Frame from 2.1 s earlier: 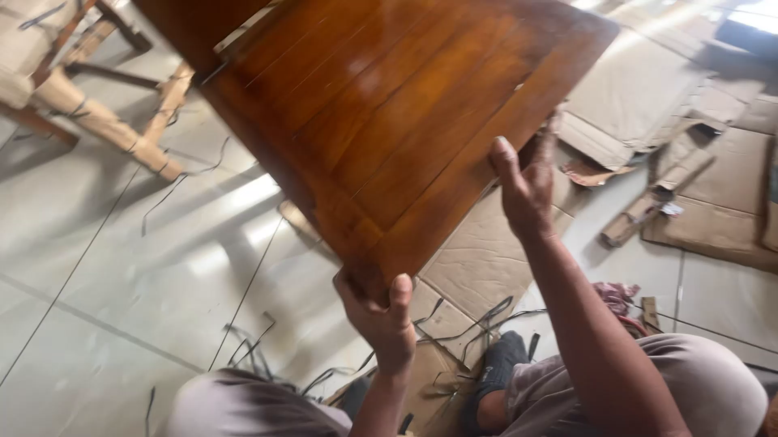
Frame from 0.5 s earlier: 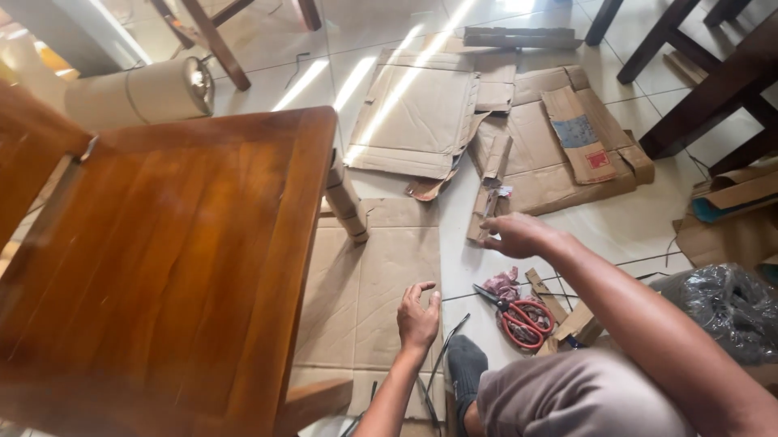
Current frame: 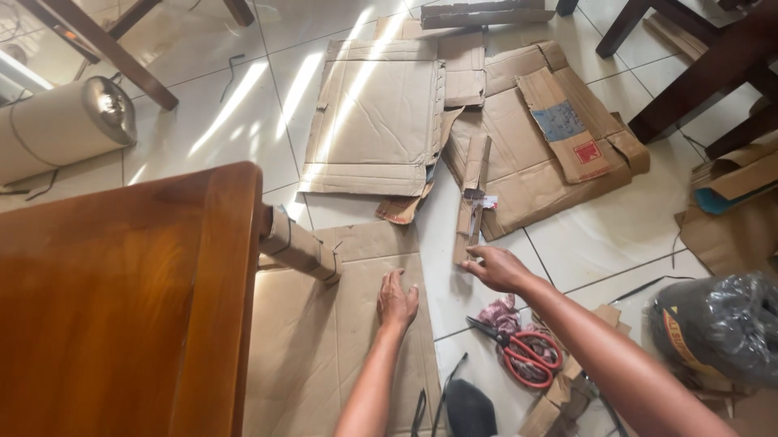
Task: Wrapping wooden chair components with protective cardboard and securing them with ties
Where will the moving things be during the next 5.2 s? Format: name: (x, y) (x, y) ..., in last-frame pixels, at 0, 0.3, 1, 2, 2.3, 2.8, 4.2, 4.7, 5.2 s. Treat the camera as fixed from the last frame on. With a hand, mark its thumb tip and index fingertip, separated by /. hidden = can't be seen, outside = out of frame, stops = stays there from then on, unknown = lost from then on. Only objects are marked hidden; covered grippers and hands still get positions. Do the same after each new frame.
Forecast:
creased cardboard strip with blue tape: (401, 208) (401, 208) (458, 196) (376, 317) stops
cardboard strip with blue tape and red logo: (560, 124) (560, 124) (560, 124) (560, 124) (560, 124) (510, 196) (410, 275) (445, 379) (390, 425)
left hand: (413, 290)/(405, 271) (422, 297)/(401, 270) (423, 295)/(402, 268) (415, 304)/(394, 277) (418, 300)/(397, 274) (415, 288)/(402, 267) (375, 367)/(355, 341) outside outside
right hand: (467, 262)/(469, 249) (427, 226)/(430, 212) (480, 263)/(476, 245) (545, 201)/(552, 186) (560, 209)/(570, 190) (494, 301)/(493, 278) (451, 382)/(444, 352) (443, 378)/(424, 355) outside

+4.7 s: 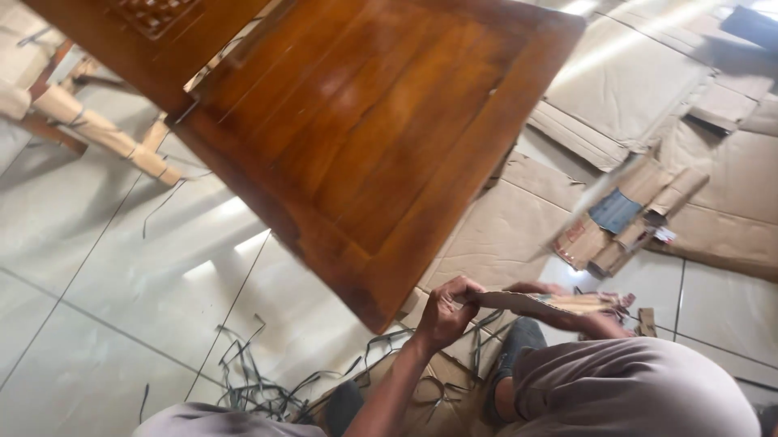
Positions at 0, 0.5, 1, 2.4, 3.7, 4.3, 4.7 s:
cardboard strip with blue tape and red logo: (535, 303) (474, 304) (382, 300) hidden hidden (392, 303) (405, 305)
thin black tie: hidden hidden hidden (459, 320) (437, 308) (473, 268) (477, 267)
left hand: (481, 306)/(489, 298) (443, 305)/(440, 303) (396, 309)/(393, 297) (427, 285)/(405, 272) (430, 293)/(408, 267) (440, 284)/(368, 269) (439, 291)/(383, 283)
right hand: (520, 311)/(508, 290) (509, 330)/(473, 293) (423, 305)/(428, 290) (460, 326)/(455, 319) (449, 315)/(446, 306) (474, 271)/(476, 273) (474, 277)/(476, 278)

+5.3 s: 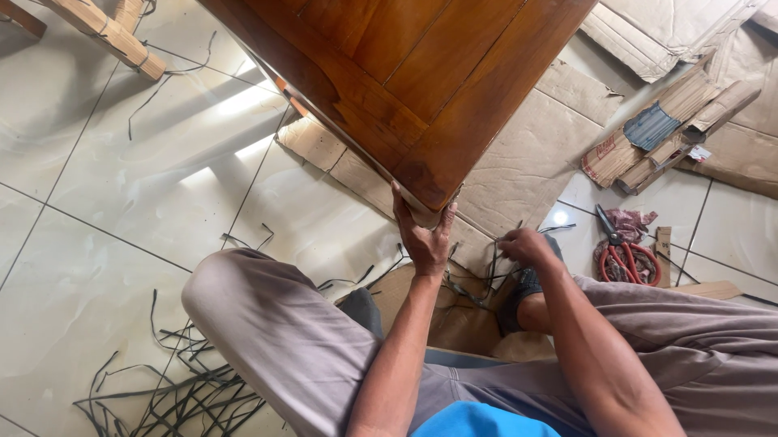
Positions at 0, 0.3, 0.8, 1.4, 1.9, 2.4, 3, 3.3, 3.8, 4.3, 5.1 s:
cardboard strip with blue tape and red logo: (422, 212) (420, 213) (415, 214) (404, 208) (378, 217) (375, 221) (396, 240) (406, 242) (400, 259) (394, 237) (394, 237)
thin black tie: (496, 249) (492, 253) (519, 187) (492, 173) (468, 228) (449, 230) (378, 174) (398, 190) (408, 200) (416, 205) (430, 212)
left hand: (456, 206)/(398, 184) (456, 204)/(398, 182) (458, 203)/(398, 181) (455, 201)/(405, 170) (458, 198)/(416, 175) (441, 199)/(407, 172) (390, 176)/(393, 173) (398, 191)/(396, 187) (406, 206)/(405, 209) (416, 210)/(414, 215) (437, 213)/(428, 210)
right hand: (499, 248)/(500, 247) (492, 258)/(490, 257) (520, 187)/(530, 172) (476, 160)/(479, 155) (452, 188)/(446, 165) (420, 219)/(424, 177) (420, 213)/(428, 174) (425, 214)/(427, 180) (423, 214)/(450, 170) (443, 206)/(464, 200) (435, 214)/(438, 223)

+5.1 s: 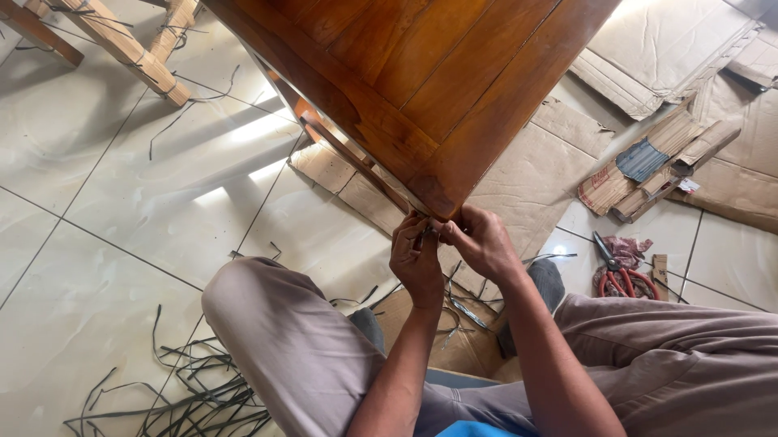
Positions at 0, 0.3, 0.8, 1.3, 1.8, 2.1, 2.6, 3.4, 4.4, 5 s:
left hand: (440, 226)/(432, 223) (442, 224)/(434, 225) (444, 218)/(435, 227) (443, 220)/(433, 228) (441, 227)/(439, 231) (438, 226)/(435, 231) (439, 235)/(437, 228) (431, 224)/(429, 223) (429, 225)/(428, 234) (409, 216)/(425, 219)
right hand: (439, 226)/(441, 235) (450, 218)/(449, 226) (445, 229)/(446, 245) (442, 240)/(442, 258) (433, 240)/(427, 252) (431, 241)/(425, 247) (423, 247)/(435, 228) (459, 220)/(445, 226) (438, 232)/(439, 224) (439, 228)/(438, 222)

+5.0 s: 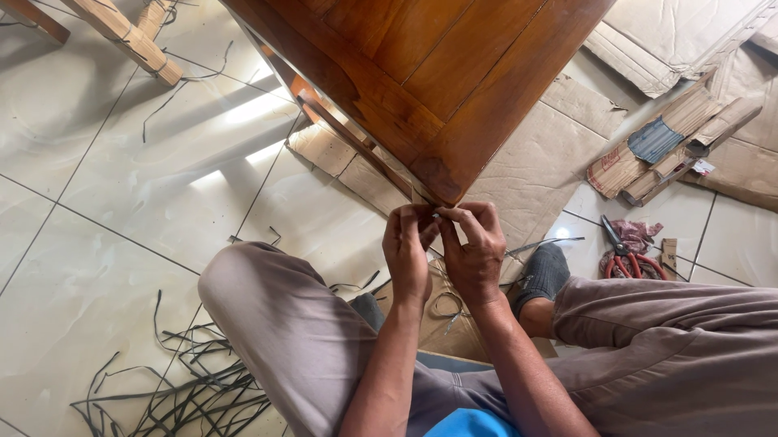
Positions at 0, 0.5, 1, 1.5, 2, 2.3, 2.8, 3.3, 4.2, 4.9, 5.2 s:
left hand: (411, 204)/(428, 207) (426, 206)/(426, 209) (427, 207)/(425, 212) (428, 211)/(425, 208) (430, 218)/(431, 222) (429, 211)/(430, 217) (422, 205)/(424, 210) (432, 211)/(436, 214) (424, 198)/(431, 211) (429, 202)/(436, 213) (423, 201)/(430, 210)
right hand: (442, 216)/(441, 210) (437, 214)/(441, 211) (441, 216)/(433, 210) (438, 217)/(435, 213) (438, 217)/(444, 218) (441, 215)/(450, 217) (449, 202)/(457, 206) (457, 204)/(461, 206) (455, 211)/(455, 210) (463, 198)/(466, 202) (462, 193)/(466, 200)

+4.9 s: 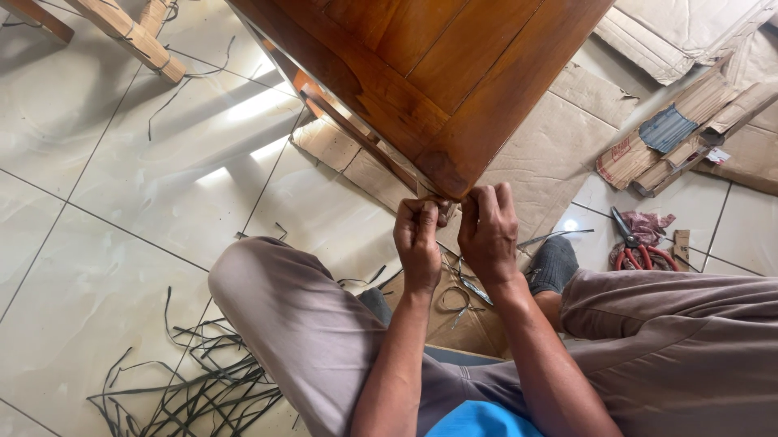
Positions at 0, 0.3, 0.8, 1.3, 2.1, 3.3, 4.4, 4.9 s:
left hand: (431, 199)/(438, 210) (425, 198)/(432, 207) (437, 210)/(441, 212) (448, 206)/(448, 208) (444, 203)/(443, 203) (441, 207)/(446, 204) (439, 211)/(448, 204) (438, 203)/(438, 201)
right hand: (466, 195)/(468, 199) (464, 190)/(468, 196) (453, 212)/(448, 201) (449, 204)/(448, 200) (452, 207)/(447, 203) (448, 210)/(449, 202) stops

